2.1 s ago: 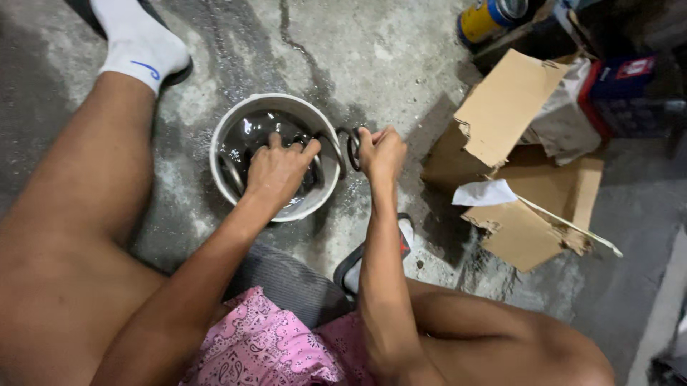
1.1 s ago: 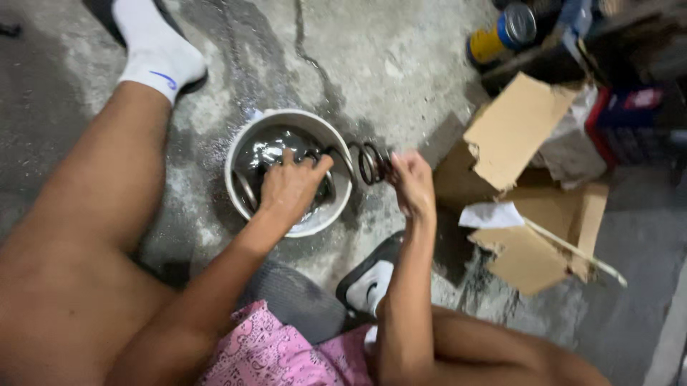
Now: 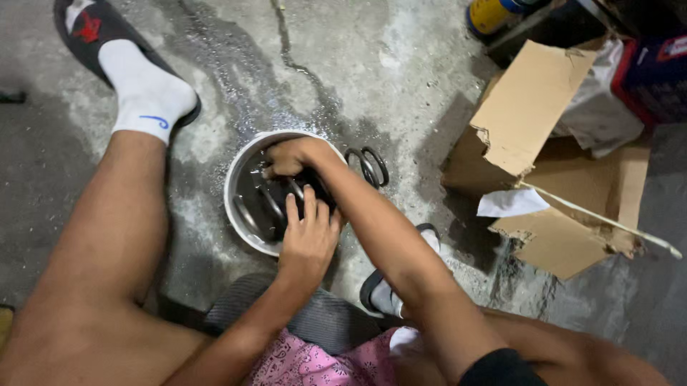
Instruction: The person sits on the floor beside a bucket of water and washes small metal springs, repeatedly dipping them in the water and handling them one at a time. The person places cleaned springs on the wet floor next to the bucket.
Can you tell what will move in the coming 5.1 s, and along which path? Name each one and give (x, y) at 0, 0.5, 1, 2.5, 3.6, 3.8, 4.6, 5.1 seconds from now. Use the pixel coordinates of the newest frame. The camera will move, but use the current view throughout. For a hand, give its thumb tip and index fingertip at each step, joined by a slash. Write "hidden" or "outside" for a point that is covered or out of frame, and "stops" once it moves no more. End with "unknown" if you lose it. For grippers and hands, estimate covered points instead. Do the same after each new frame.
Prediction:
large dark metal coil spring: (309, 194) (314, 181) stops
left hand: (330, 229)/(332, 206) (325, 217)/(340, 190) (334, 202)/(331, 182) (339, 199)/(331, 185) (346, 199)/(329, 188) (345, 196)/(329, 183) (343, 201)/(325, 190) (340, 204)/(324, 191)
right hand: (258, 179)/(261, 171) (378, 146)/(388, 150) (383, 156)/(388, 149) (379, 148)/(389, 154) (382, 153)/(389, 155) (379, 143)/(387, 149) (379, 148)/(376, 161) (372, 148)/(371, 168)

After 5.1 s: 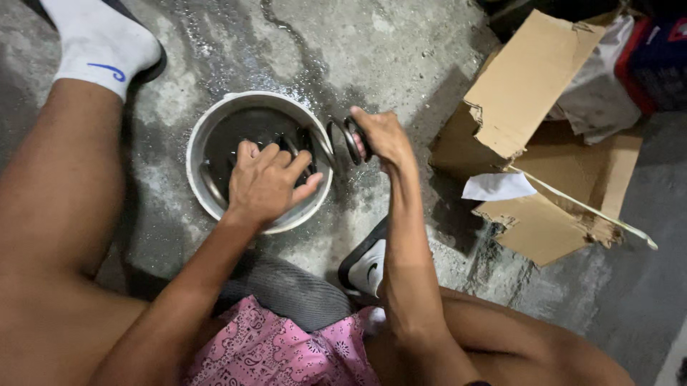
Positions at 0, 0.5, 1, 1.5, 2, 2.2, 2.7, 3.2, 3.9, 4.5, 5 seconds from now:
small piece of black sandpaper: hidden (368, 135) hidden hidden hidden hidden hidden hidden (262, 132) (341, 110) (399, 147)
left hand: (320, 177)/(302, 161) (319, 176)/(303, 160) (321, 173)/(303, 159) (320, 171)/(302, 157) (319, 171)/(302, 157) (320, 169)/(302, 156) (322, 171)/(303, 157) (319, 170)/(301, 157) (319, 186)/(312, 166) (306, 187)/(300, 169) (311, 168)/(296, 139)
right hand: (359, 119)/(357, 140) (364, 124)/(362, 143) (361, 116)/(360, 139) (369, 119)/(360, 133) (367, 123)/(359, 134) (366, 113)/(362, 131) (360, 114)/(362, 135) (371, 112)/(365, 132) (277, 133)/(259, 129) (336, 108)/(325, 105) (402, 143)/(403, 134)

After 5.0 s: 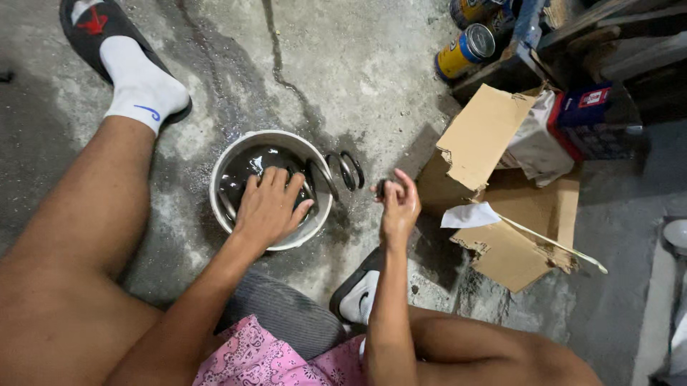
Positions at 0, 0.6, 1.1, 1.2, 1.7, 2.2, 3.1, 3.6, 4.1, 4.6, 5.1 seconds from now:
small piece of black sandpaper: (383, 189) (364, 177) (360, 176) (356, 171) (357, 174) (355, 173) (365, 167) (359, 178) stops
left hand: (309, 203)/(297, 178) (318, 202)/(292, 190) (317, 205)/(288, 197) stops
right hand: (386, 185)/(386, 178) (362, 164)/(367, 170) (358, 159)/(365, 166) (353, 157)/(361, 166) (352, 161)/(361, 169) (348, 155)/(358, 165) (366, 171)/(365, 166) (352, 163)/(350, 170) (356, 161)/(358, 174) (355, 169)/(363, 179) (356, 166)/(353, 174)

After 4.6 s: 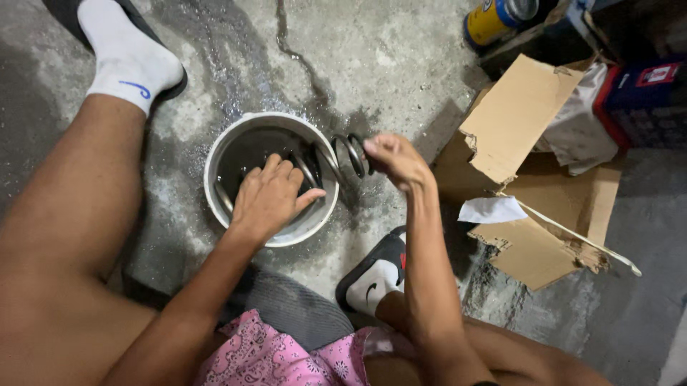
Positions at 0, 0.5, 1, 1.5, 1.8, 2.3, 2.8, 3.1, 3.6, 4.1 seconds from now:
small piece of black sandpaper: (372, 160) (375, 159) (371, 161) (371, 160) (371, 155) (386, 152) (373, 150) (368, 139) (373, 143) (377, 143)
right hand: (367, 148)/(376, 159) (369, 145)/(365, 154) (368, 143)/(366, 148) (369, 142)/(358, 148) (367, 133)/(364, 152) (382, 149)/(385, 137) (364, 143)/(369, 147) (366, 138)/(375, 149) (362, 140)/(374, 145) (374, 132)/(380, 140)

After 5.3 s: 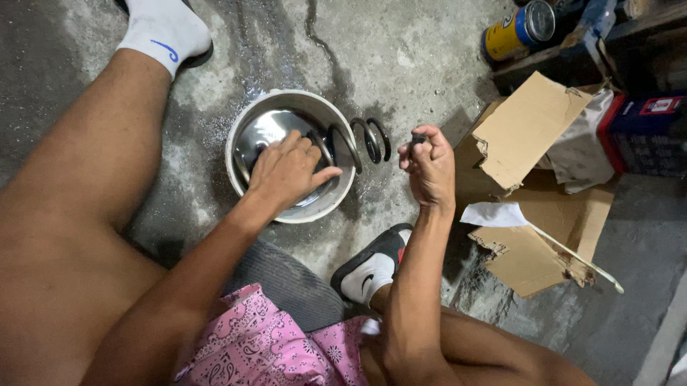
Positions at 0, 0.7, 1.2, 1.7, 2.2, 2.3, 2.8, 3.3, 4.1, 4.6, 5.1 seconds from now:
small piece of black sandpaper: (418, 140) (404, 140) (400, 141) (357, 131) (369, 149) (370, 149) (363, 144) (331, 110) (376, 129) (394, 137) (394, 142)
left hand: (339, 174)/(308, 162) (339, 174)/(308, 160) (339, 172)/(310, 158) (356, 140)/(352, 125) (361, 132)/(370, 147) (364, 131)/(373, 144) (358, 139)/(357, 127) (328, 105)/(324, 99) (311, 170)/(294, 137) (328, 168)/(310, 124) (327, 170)/(308, 127)
right hand: (415, 143)/(415, 133) (412, 134)/(402, 133) (411, 131)/(396, 123) (371, 138)/(372, 125) (387, 158)/(398, 135) (385, 162)/(398, 140) (369, 151)/(372, 135) (337, 112)/(335, 102) (353, 120)/(352, 113) (388, 136)/(391, 138) (393, 145)/(393, 139)

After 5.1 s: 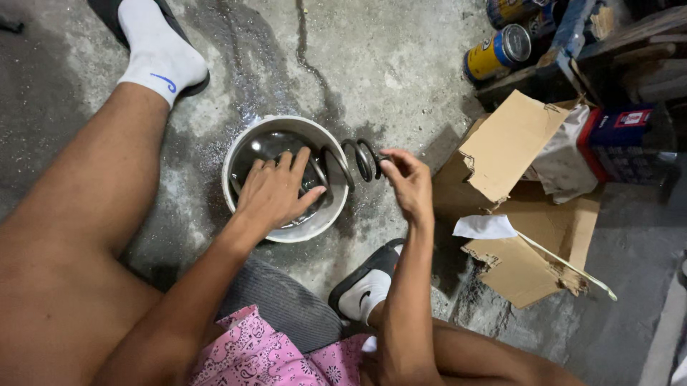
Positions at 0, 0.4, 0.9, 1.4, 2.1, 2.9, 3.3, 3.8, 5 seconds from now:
small piece of black sandpaper: (384, 161) (379, 166) (379, 168) (380, 165) (373, 141) (411, 171) (398, 175) (385, 156) (385, 166)
right hand: (384, 164)/(383, 158) (374, 159)/(375, 171) (372, 152)/(368, 166) (375, 160)/(370, 167) (375, 147)/(382, 166) (414, 174)/(407, 172) (398, 168)/(396, 164) (379, 156)/(381, 164) (377, 160)/(378, 165)

